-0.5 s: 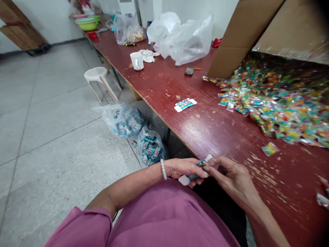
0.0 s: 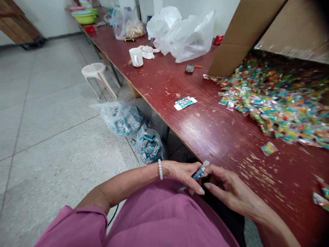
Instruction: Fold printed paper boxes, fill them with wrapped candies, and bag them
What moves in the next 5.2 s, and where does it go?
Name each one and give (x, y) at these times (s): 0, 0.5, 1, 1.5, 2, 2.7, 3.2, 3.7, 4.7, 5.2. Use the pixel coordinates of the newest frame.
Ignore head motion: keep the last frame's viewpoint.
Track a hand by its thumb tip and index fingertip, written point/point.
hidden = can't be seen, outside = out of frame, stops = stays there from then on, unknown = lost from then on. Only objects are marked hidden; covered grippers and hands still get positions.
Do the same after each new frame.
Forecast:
blue printed candy box: (198, 174) (198, 174) (201, 161) (208, 164) (212, 164) (222, 172) (208, 160) (219, 153) (221, 161) (221, 166)
wrapped colorful candy: (269, 149) (269, 149) (269, 149) (269, 149) (269, 149) (269, 149) (272, 145) (232, 156) hidden hidden
left hand: (207, 197)/(207, 182) (213, 182)/(209, 187) (203, 166)/(198, 147) (211, 158)/(209, 156) (213, 145)/(215, 165) (224, 156)/(220, 154) (209, 155)/(201, 144) (209, 153)/(198, 142) (218, 143)/(222, 159) (222, 149)/(223, 158)

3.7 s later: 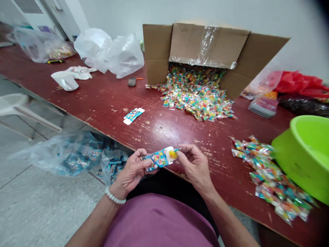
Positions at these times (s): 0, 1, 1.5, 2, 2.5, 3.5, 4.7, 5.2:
blue printed candy box: (159, 159) (160, 167) (159, 172) (157, 171) (148, 173) hidden hidden hidden
blue printed candy box: (134, 115) (134, 115) (134, 115) (134, 115) (134, 115) (134, 116) (156, 162) (159, 164)
left hand: (154, 161)/(147, 154) (157, 150)/(169, 160) (161, 155)/(169, 159) (156, 150)/(168, 156) (150, 157)/(160, 152) (130, 123)/(125, 117) (161, 177)/(162, 171) (165, 179)/(165, 172)
right hand: (177, 152)/(178, 149) (170, 155)/(171, 146) (164, 158)/(164, 158) (160, 161)/(162, 160) (154, 170)/(150, 165) (165, 157)/(165, 155) (159, 166)/(160, 166) (161, 175)/(156, 174)

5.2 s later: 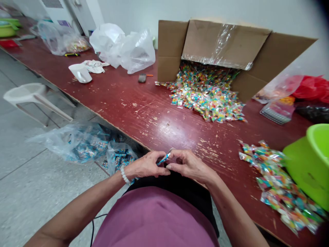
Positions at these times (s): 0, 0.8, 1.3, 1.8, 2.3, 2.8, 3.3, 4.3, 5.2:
blue printed candy box: (164, 158) (166, 154) (171, 155) (169, 163) (171, 161) (176, 163) (176, 152) (170, 137) (171, 156)
left hand: (170, 173)/(170, 166) (175, 162)/(173, 161) (173, 155)/(169, 144) (172, 151)/(168, 141) (171, 143)/(178, 155) (177, 146)/(179, 146) (174, 136)/(181, 144) (165, 138)/(159, 138) (178, 163)/(179, 153)
right hand: (167, 168)/(163, 166) (172, 151)/(170, 156) (175, 149)/(174, 144) (176, 150)/(175, 149) (174, 148)/(175, 149) (176, 149)/(176, 153) (179, 148)/(177, 149) (226, 120)/(224, 119) (183, 146)/(181, 138)

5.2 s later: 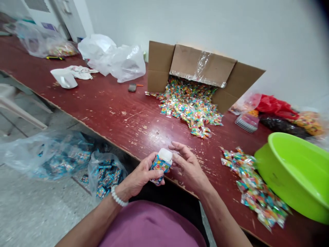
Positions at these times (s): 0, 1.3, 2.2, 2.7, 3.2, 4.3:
blue printed candy box: (161, 165) (135, 177) (124, 181) (122, 184) (117, 184) hidden
left hand: (167, 172)/(168, 162) (136, 157)/(145, 168) (127, 164)/(135, 170) (126, 165)/(134, 174) (117, 170)/(124, 168) (100, 182)/(103, 180)
right hand: (172, 155)/(170, 147) (139, 165)/(140, 167) (127, 174)/(129, 168) (125, 173)/(127, 176) (120, 180)/(122, 170) (129, 184)/(131, 169)

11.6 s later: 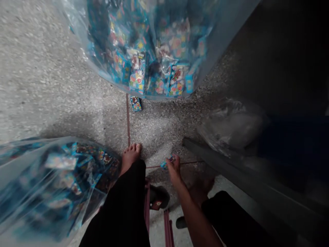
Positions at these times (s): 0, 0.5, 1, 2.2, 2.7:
clear plastic bag of blue boxes: (57, 189) (37, 197) (25, 215) hidden hidden
blue printed candy box: (167, 163) (155, 162) (135, 161) hidden hidden
blue printed candy box: (136, 104) (136, 104) (146, 134) hidden hidden
right hand: (168, 156)/(172, 154) (128, 113)/(135, 102) (122, 144)/(131, 144) unknown

